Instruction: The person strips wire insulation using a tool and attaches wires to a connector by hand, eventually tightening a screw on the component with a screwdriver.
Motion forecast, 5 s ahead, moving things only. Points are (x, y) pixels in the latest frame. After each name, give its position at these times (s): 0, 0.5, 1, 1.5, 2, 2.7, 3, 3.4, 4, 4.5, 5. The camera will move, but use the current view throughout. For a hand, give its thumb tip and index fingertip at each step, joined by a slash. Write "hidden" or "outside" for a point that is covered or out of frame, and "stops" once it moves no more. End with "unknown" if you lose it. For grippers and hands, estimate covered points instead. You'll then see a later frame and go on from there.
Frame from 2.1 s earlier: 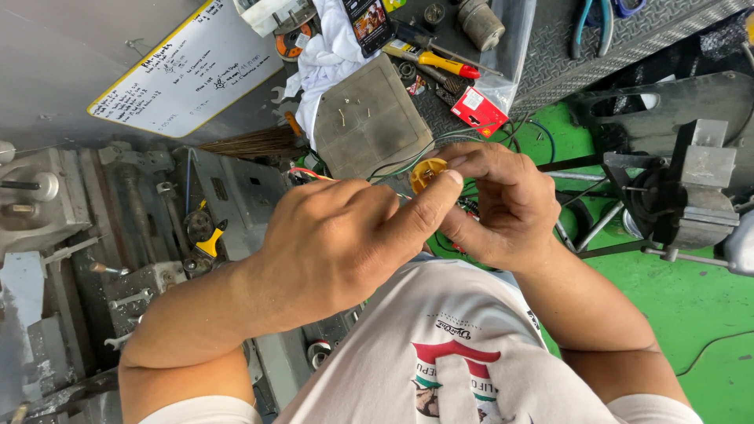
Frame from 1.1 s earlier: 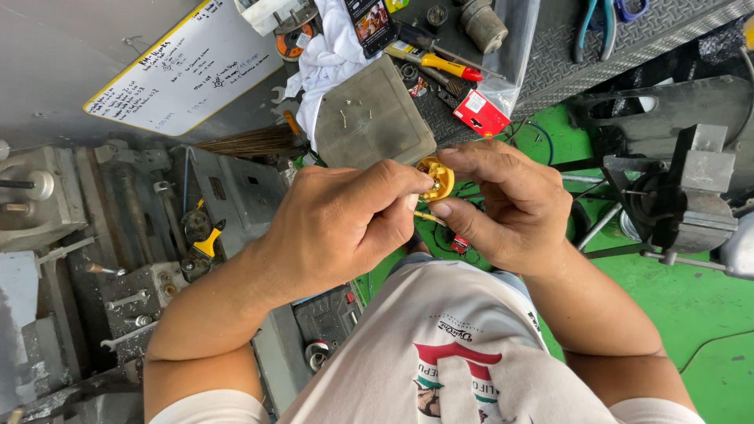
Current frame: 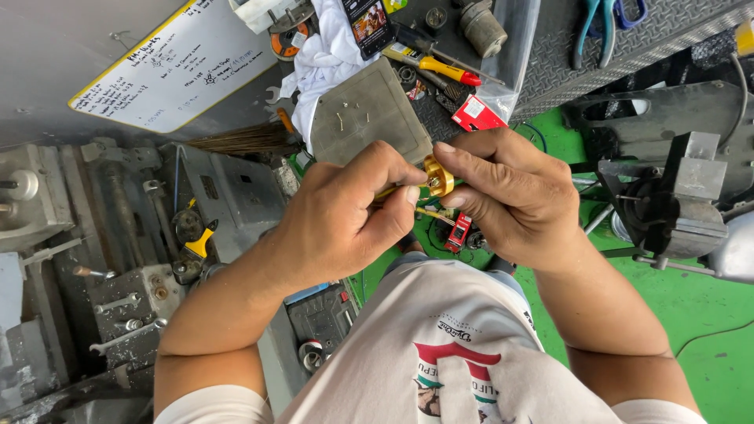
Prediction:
yellow round electrical plug: (438, 178) (430, 181) (425, 187) (419, 188) (407, 180) (384, 193) (380, 189) (374, 187) (368, 192) (343, 185) (318, 190)
yellow wire lead with white round socket: (431, 212) (427, 211) (425, 216) (419, 217) (407, 198) (388, 213) (386, 209) (381, 205) (377, 208) (345, 205) (321, 208)
screwdriver with black and clear handle: (434, 49) (434, 49) (434, 49) (434, 49) (434, 49) (434, 49) (434, 49) (434, 49) (434, 49) (434, 49) (423, 37)
left hand: (410, 193)/(417, 179) (409, 196)/(409, 184) (408, 200)/(396, 194) (404, 201)/(393, 198) (386, 185)/(386, 172) (367, 175)/(415, 179) (365, 172)/(412, 175) (349, 167)/(410, 180) (355, 169)/(398, 196) (327, 174)/(359, 191) (304, 184)/(334, 198)
right hand: (449, 197)/(443, 151) (436, 198)/(430, 154) (436, 199)/(426, 161) (427, 201)/(417, 165) (422, 188)/(405, 159) (383, 195)/(370, 180) (377, 190)/(368, 175) (371, 182)/(359, 172) (371, 189)/(363, 182) (423, 57)/(429, 27) (432, 49)/(449, 47)

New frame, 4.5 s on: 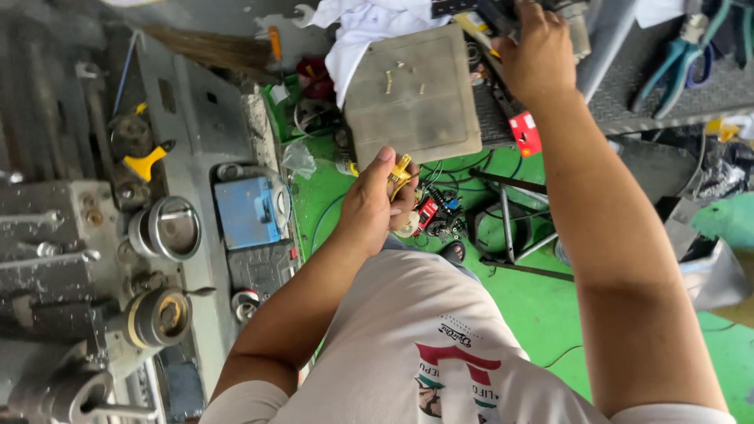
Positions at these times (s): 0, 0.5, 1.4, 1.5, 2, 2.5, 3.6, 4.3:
yellow round electrical plug: (401, 168) (371, 167) (408, 161) (412, 164) (419, 166) (413, 163) (389, 161) (377, 157)
yellow wire lead with white round socket: (396, 192) (369, 188) (402, 181) (405, 184) (411, 187) (406, 185) (385, 217) (379, 207)
screwdriver with black and clear handle: (501, 19) (499, 17) (602, 251) (583, 259) (561, 253) (509, 273) (490, 260) (492, 241)
left hand: (389, 151)/(414, 179) (359, 155)/(387, 180) (399, 143)/(409, 175) (405, 145)/(410, 179) (411, 146)/(417, 180) (404, 145)/(415, 179) (382, 147)/(370, 178) (369, 145)/(368, 174)
right hand: (498, 43)/(519, 10) (504, 35)/(520, 39) (610, 283)/(652, 223) (583, 286)/(632, 238) (553, 268)/(588, 229) (526, 317)/(639, 385) (544, 325)/(504, 291) (518, 273)/(502, 253)

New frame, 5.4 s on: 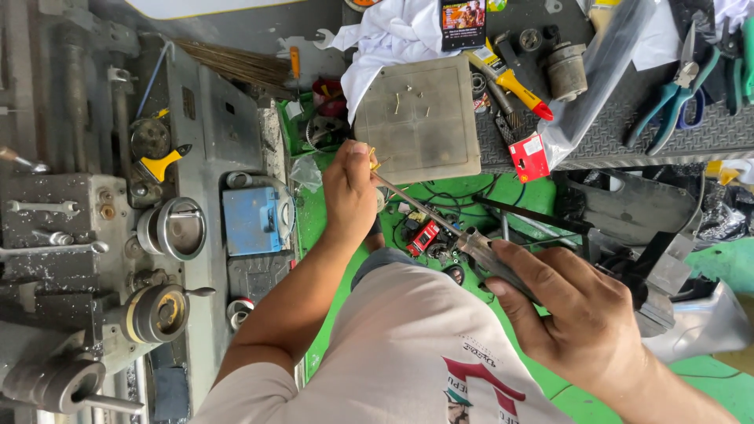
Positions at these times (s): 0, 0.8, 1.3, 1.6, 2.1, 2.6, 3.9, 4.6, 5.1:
yellow round electrical plug: (372, 160) (367, 159) (368, 161) (370, 162) (359, 158) (395, 173) (447, 209) (472, 204) (493, 204)
yellow wire lead with white round socket: (378, 198) (377, 195) (378, 194) (379, 195) (360, 181) (383, 197) (459, 239) (501, 223) (512, 220)
screwdriver with black and clear handle: (474, 245) (471, 252) (473, 248) (475, 249) (608, 129) (599, 77) stops
left hand: (360, 153)/(369, 169) (354, 149)/(367, 162) (353, 150)/(365, 162) (355, 151)/(367, 166) (335, 138)/(375, 153) (379, 168)/(415, 155) (449, 229)/(460, 191) (471, 235)/(479, 177) (495, 237)/(505, 173)
right hand: (497, 285)/(502, 245) (494, 292)/(494, 251) (497, 289)/(503, 245) (502, 284)/(503, 242) (619, 156)/(618, 133) (519, 120)/(541, 70) (468, 248)/(463, 248) (522, 213)/(503, 224) (516, 207)/(510, 186)

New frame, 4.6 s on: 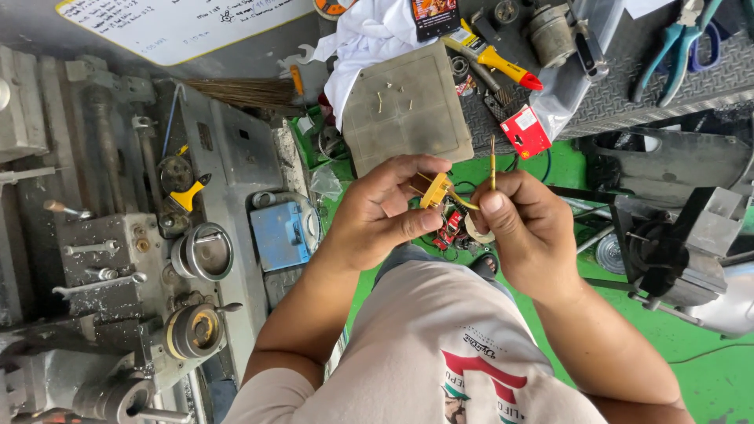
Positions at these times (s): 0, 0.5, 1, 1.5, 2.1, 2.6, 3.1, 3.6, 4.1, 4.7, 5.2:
yellow round electrical plug: (436, 191) (449, 188) (444, 160) (430, 151) (463, 162) (514, 115) (535, 121) (486, 124) (546, 154) (544, 151) (527, 152)
yellow wire lead with white round socket: (470, 205) (480, 200) (479, 191) (463, 172) (502, 178) (519, 170) (519, 167) (503, 187) (524, 200) (522, 201) (520, 193)
left hand: (439, 221)/(439, 163) (458, 220)/(456, 155) (448, 175)/(449, 142) (443, 154)/(435, 143) (494, 179)/(499, 157) (514, 197)/(511, 164) (512, 191)/(523, 179) (510, 205)/(523, 215) (514, 210)/(519, 233) (513, 207)/(526, 224) (510, 194)/(518, 209)
right hand: (490, 191)/(476, 206) (488, 187)/(480, 166) (471, 192)/(503, 153) (473, 186)/(473, 168) (503, 184)/(497, 185) (512, 183)/(514, 171) (514, 183)/(523, 174) (550, 191)/(542, 178) (544, 192)/(533, 188) (535, 198)/(533, 187) (532, 185)/(530, 180)

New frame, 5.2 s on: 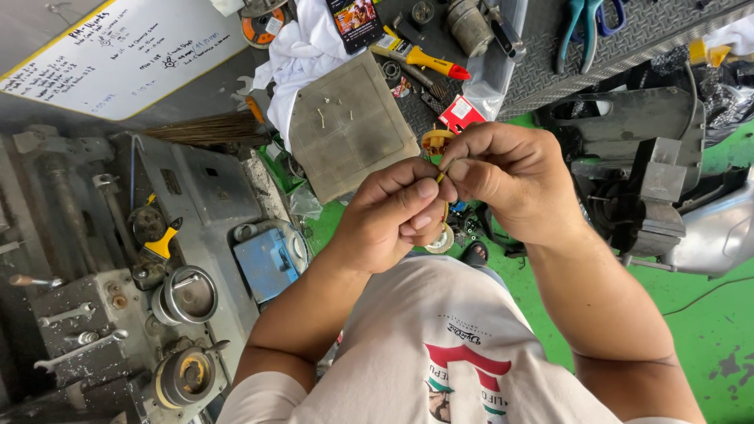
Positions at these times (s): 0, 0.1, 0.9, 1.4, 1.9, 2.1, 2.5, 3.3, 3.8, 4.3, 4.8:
yellow round electrical plug: (438, 141) (435, 139) (428, 131) (427, 138) (426, 150) (429, 146) (452, 153) (455, 170) (457, 179) (460, 176) (458, 169)
yellow wire lead with white round socket: (442, 180) (440, 183) (429, 187) (431, 193) (430, 195) (432, 194) (445, 211) (444, 209) (428, 198) (431, 206) (433, 200)
left hand: (432, 184)/(443, 196) (426, 183)/(437, 192) (412, 178)/(430, 181) (411, 188)/(432, 195) (418, 204)/(438, 213) (420, 205)/(439, 215) (435, 221)/(442, 223) (432, 216)/(437, 235) (419, 201)/(428, 218) (426, 203)/(432, 218) (426, 196)/(433, 195)
right hand: (450, 171)/(450, 166) (448, 167)/(446, 161) (435, 159)/(434, 160) (439, 171)/(438, 164) (442, 178)/(434, 180) (443, 176)/(436, 180) (461, 210)/(455, 185) (458, 211)/(453, 203) (466, 200)/(472, 188) (453, 198)/(452, 193) (455, 194)/(452, 190)

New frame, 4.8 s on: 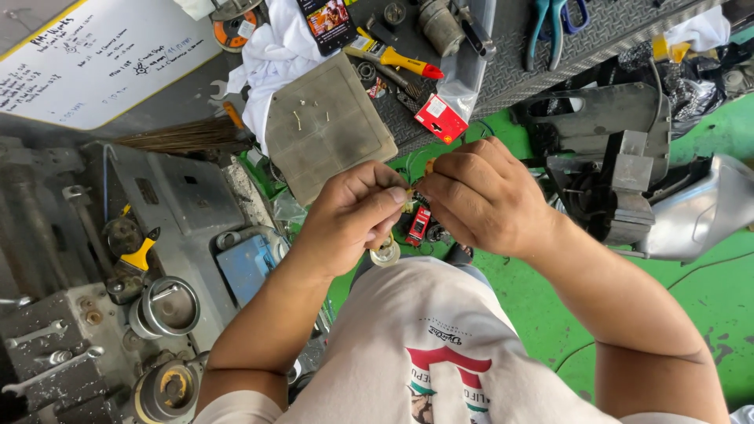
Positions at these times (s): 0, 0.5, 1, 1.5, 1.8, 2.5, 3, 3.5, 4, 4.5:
yellow round electrical plug: (431, 166) (436, 160) hidden hidden hidden hidden (430, 177) (451, 203) (454, 200) (456, 198)
yellow wire lead with white round socket: (408, 198) (410, 199) (416, 207) (382, 254) (377, 254) (382, 252) (398, 211) (414, 215) (418, 217) (411, 218)
left hand: (402, 194)/(409, 194) (407, 191)/(410, 194) (411, 204)/(404, 211) (419, 210)/(408, 220) (414, 209)/(405, 217) (412, 211)/(405, 221) (395, 202)/(389, 208) (407, 216)/(399, 229) (416, 217)/(401, 228) (403, 204)/(407, 214)
right hand: (428, 190)/(425, 187) (431, 184)/(425, 188) (448, 197)/(435, 186) (430, 203)/(431, 196) (428, 199)/(434, 196) (426, 205)/(433, 201) (433, 210)/(421, 182) (426, 216)/(421, 208) (427, 213)/(423, 216) (442, 218)/(425, 194)

